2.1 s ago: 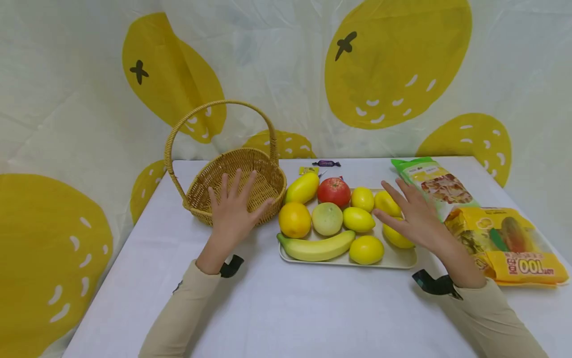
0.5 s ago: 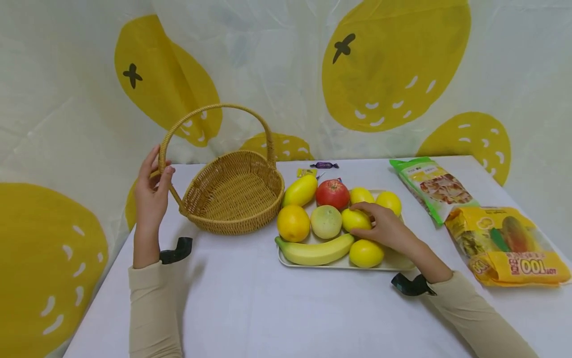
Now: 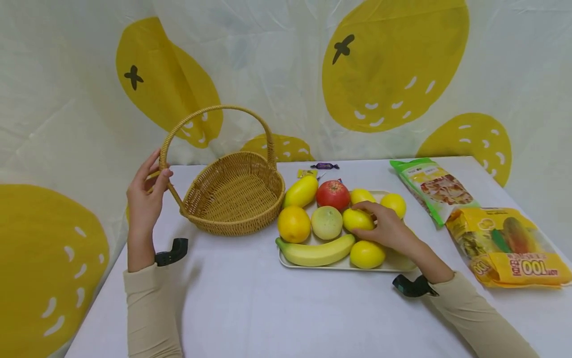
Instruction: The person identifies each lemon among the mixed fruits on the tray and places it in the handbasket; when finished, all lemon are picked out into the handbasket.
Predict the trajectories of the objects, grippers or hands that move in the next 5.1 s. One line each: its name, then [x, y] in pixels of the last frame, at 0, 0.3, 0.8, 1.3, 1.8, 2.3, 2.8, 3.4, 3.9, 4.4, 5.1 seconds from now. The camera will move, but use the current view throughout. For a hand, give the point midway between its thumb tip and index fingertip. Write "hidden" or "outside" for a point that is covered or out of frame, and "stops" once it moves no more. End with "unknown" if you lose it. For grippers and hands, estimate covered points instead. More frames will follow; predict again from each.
yellow lemon: [357, 221] [358, 219] [361, 208] [331, 199] [273, 202] [234, 200] [229, 211] stops
right hand: [359, 220] [360, 217] [363, 206] [334, 196] [275, 201] [235, 199] [231, 210] [231, 211] [238, 213] [264, 234] [356, 252]

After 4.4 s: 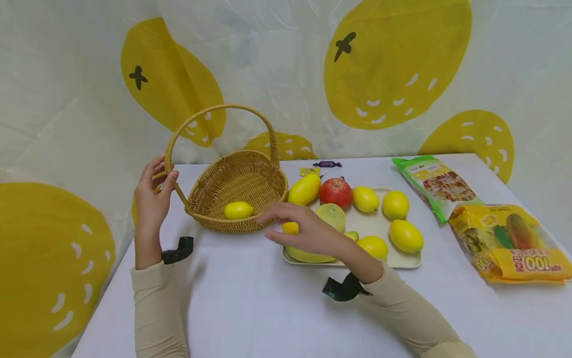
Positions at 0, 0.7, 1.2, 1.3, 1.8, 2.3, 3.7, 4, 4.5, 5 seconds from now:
yellow lemon: [372, 249] [372, 249] [369, 250] [368, 250] [368, 251] [360, 250] [252, 195] [248, 194] [246, 209] [247, 211]
right hand: [268, 232] [359, 249] [369, 254] [367, 255] [366, 255] [360, 255] [253, 194] [246, 194] [245, 208] [246, 209]

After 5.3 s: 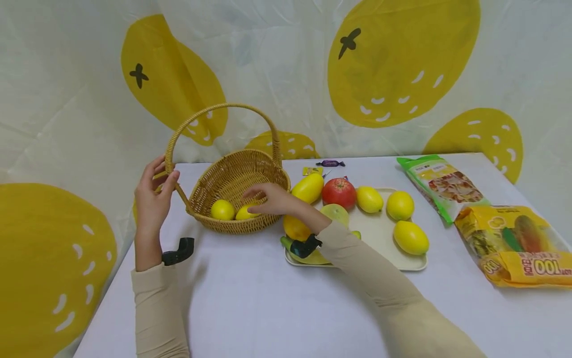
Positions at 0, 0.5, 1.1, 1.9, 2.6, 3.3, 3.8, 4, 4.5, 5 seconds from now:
yellow lemon: [369, 200] [369, 200] [369, 200] [369, 200] [368, 200] [371, 191] [340, 190] [320, 190] [272, 190] [262, 197]
right hand: [250, 205] [266, 206] [324, 193] [363, 188] [366, 199] [370, 190] [340, 185] [319, 187] [270, 187] [260, 196]

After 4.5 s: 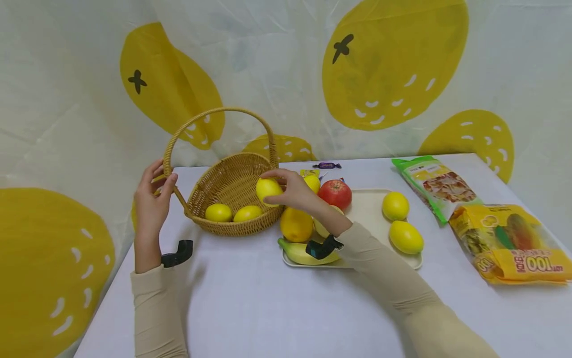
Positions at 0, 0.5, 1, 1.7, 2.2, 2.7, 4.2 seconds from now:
yellow lemon: [269, 192] [260, 198] [262, 206] [269, 204] stops
right hand: [267, 189] [257, 198] [261, 207] [268, 207] [321, 196] [380, 188] [387, 199]

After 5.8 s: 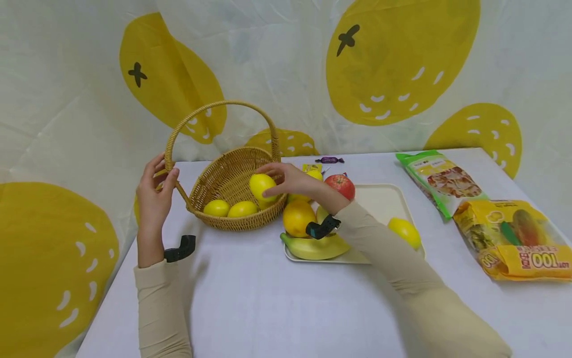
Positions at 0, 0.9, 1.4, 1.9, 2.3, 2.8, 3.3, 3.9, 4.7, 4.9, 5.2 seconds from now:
yellow lemon: [263, 187] [254, 200] [252, 203] [251, 207] stops
yellow lemon: [404, 234] [404, 234] [404, 234] [404, 234] [404, 234] [404, 234] [404, 234] [404, 234] [397, 234] [395, 232] [387, 229]
right hand: [264, 183] [256, 197] [257, 199] [258, 201] [260, 201] [275, 207] [329, 210] [396, 210] [397, 234] [395, 230] [389, 224]

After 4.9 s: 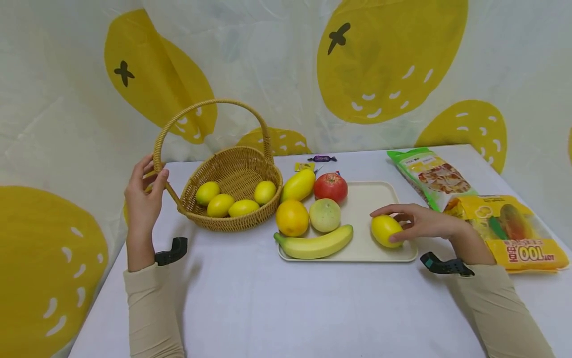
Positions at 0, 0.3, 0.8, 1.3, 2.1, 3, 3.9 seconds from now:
yellow lemon: [387, 231] [379, 227] [344, 215] [291, 206] [230, 199] [219, 207] [219, 211]
right hand: [387, 228] [382, 222] [347, 211] [291, 204] [229, 194] [227, 203] [235, 206]

